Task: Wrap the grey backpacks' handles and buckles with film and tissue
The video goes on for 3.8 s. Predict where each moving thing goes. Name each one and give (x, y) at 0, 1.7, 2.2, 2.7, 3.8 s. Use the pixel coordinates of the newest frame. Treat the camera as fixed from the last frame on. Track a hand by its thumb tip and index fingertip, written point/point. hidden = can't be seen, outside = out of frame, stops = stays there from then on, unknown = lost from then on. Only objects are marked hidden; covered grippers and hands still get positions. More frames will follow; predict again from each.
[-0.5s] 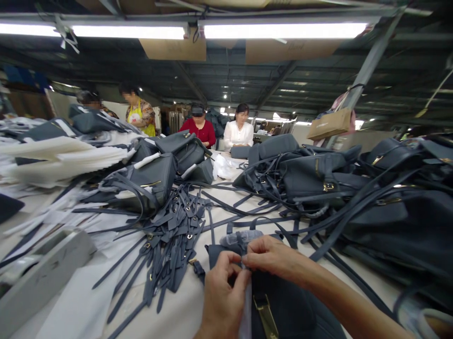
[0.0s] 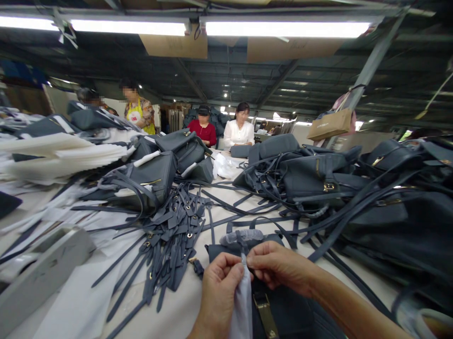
grey backpack with gold buckle: (276, 303) (282, 299) (302, 307) (325, 317) (268, 289)
white tissue strip: (242, 301) (254, 295) (261, 300) (270, 306) (249, 291)
right hand: (246, 263)/(251, 273) (237, 255)/(245, 268) unknown

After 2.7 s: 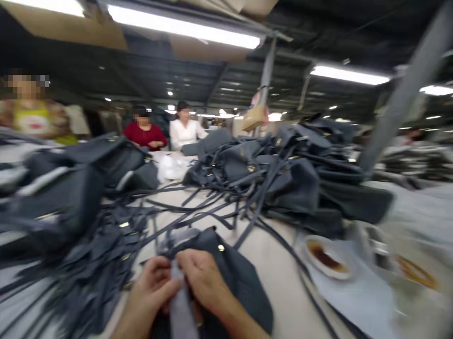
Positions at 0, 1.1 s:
grey backpack with gold buckle: (226, 287) (185, 288)
white tissue strip: (181, 306) (167, 301)
right hand: (170, 254)/(178, 277) (158, 255)/(161, 252)

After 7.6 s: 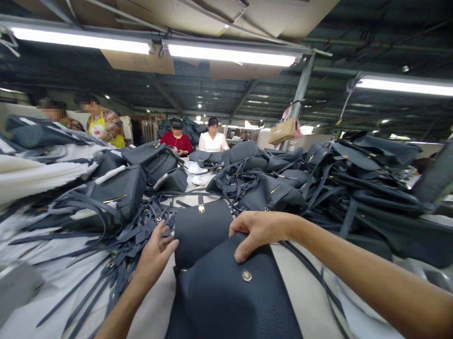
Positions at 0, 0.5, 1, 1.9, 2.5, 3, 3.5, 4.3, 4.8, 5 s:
grey backpack with gold buckle: (226, 282) (249, 294) (263, 299) (242, 285) (242, 278) (243, 289) (247, 289) (243, 286) (244, 289) (240, 285)
left hand: (177, 242)/(171, 226) outside (247, 286)/(245, 298) (233, 239)/(229, 247) (271, 263)/(268, 260) (257, 261)/(251, 264) (256, 265)/(255, 271) (255, 256)/(252, 265) (254, 258)/(254, 268) (252, 251)/(248, 260)
right hand: (241, 268)/(232, 248) (230, 255)/(238, 252) (229, 249)/(236, 250) unknown

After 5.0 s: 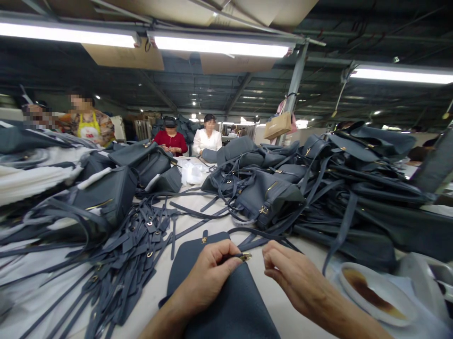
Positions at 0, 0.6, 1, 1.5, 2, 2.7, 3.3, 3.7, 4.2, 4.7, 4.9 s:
grey backpack with gold buckle: (230, 303) (230, 300) (228, 302) (226, 301) (232, 297) (229, 253) (243, 274) (236, 280) (234, 277) (228, 286) (234, 287)
left hand: (244, 260)/(240, 270) (250, 256)/(238, 266) (252, 259)/(239, 266) (250, 256)/(238, 266) (255, 270)/(253, 283) (212, 238)/(222, 229) (213, 231)/(211, 223) (213, 234)/(210, 221) (214, 231)/(217, 228) (197, 249)/(201, 263) (212, 252)/(217, 267)
right hand: (268, 267)/(270, 278) (255, 260)/(240, 254) (253, 253)/(249, 265) (273, 262)/(275, 275) (259, 257)/(258, 265) (230, 200)/(232, 202) (259, 305)/(242, 308) (240, 281)/(226, 260) (236, 241)/(230, 234) (237, 238)/(228, 238) (240, 240)/(230, 238)

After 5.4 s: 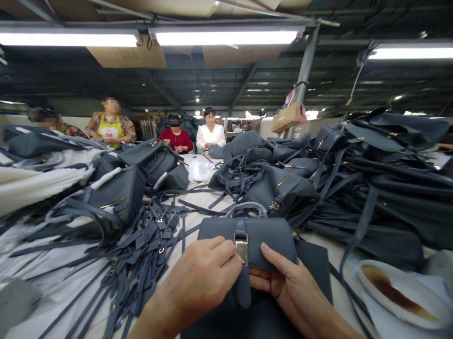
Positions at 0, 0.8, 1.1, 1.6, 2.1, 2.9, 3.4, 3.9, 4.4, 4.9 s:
grey backpack with gold buckle: (255, 287) (258, 291) (260, 294) (259, 302) (261, 302) (264, 300) (262, 302) (267, 298) (273, 301) (272, 301)
left hand: (242, 266)/(234, 277) (228, 245)/(229, 259) (259, 300)/(230, 279) (242, 292)/(223, 284) (232, 278)/(237, 280) (234, 279)/(246, 287) (229, 255)/(232, 267) (259, 289)/(237, 282) (255, 284)/(238, 275) (257, 284)/(241, 276)
right hand: (257, 241)/(244, 235) (259, 249)/(245, 243) (260, 258)/(243, 254) (258, 267)/(244, 259) (260, 260)/(246, 253) (263, 261)/(255, 249) (263, 262)/(254, 251) (265, 276)/(257, 272) (275, 274)/(255, 255) (272, 280)/(255, 269)

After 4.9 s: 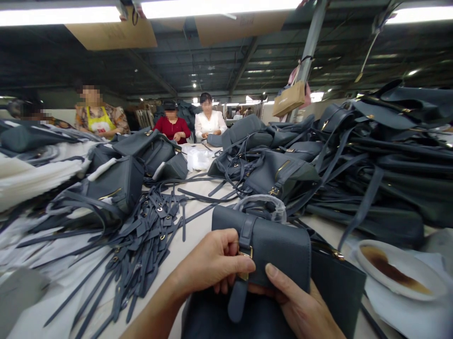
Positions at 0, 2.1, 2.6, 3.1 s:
left hand: (254, 267)/(238, 260) (227, 249)/(231, 257) (235, 253)/(237, 266) (229, 250)/(232, 256)
right hand: (269, 263)/(253, 253) (261, 268)/(265, 272) unknown

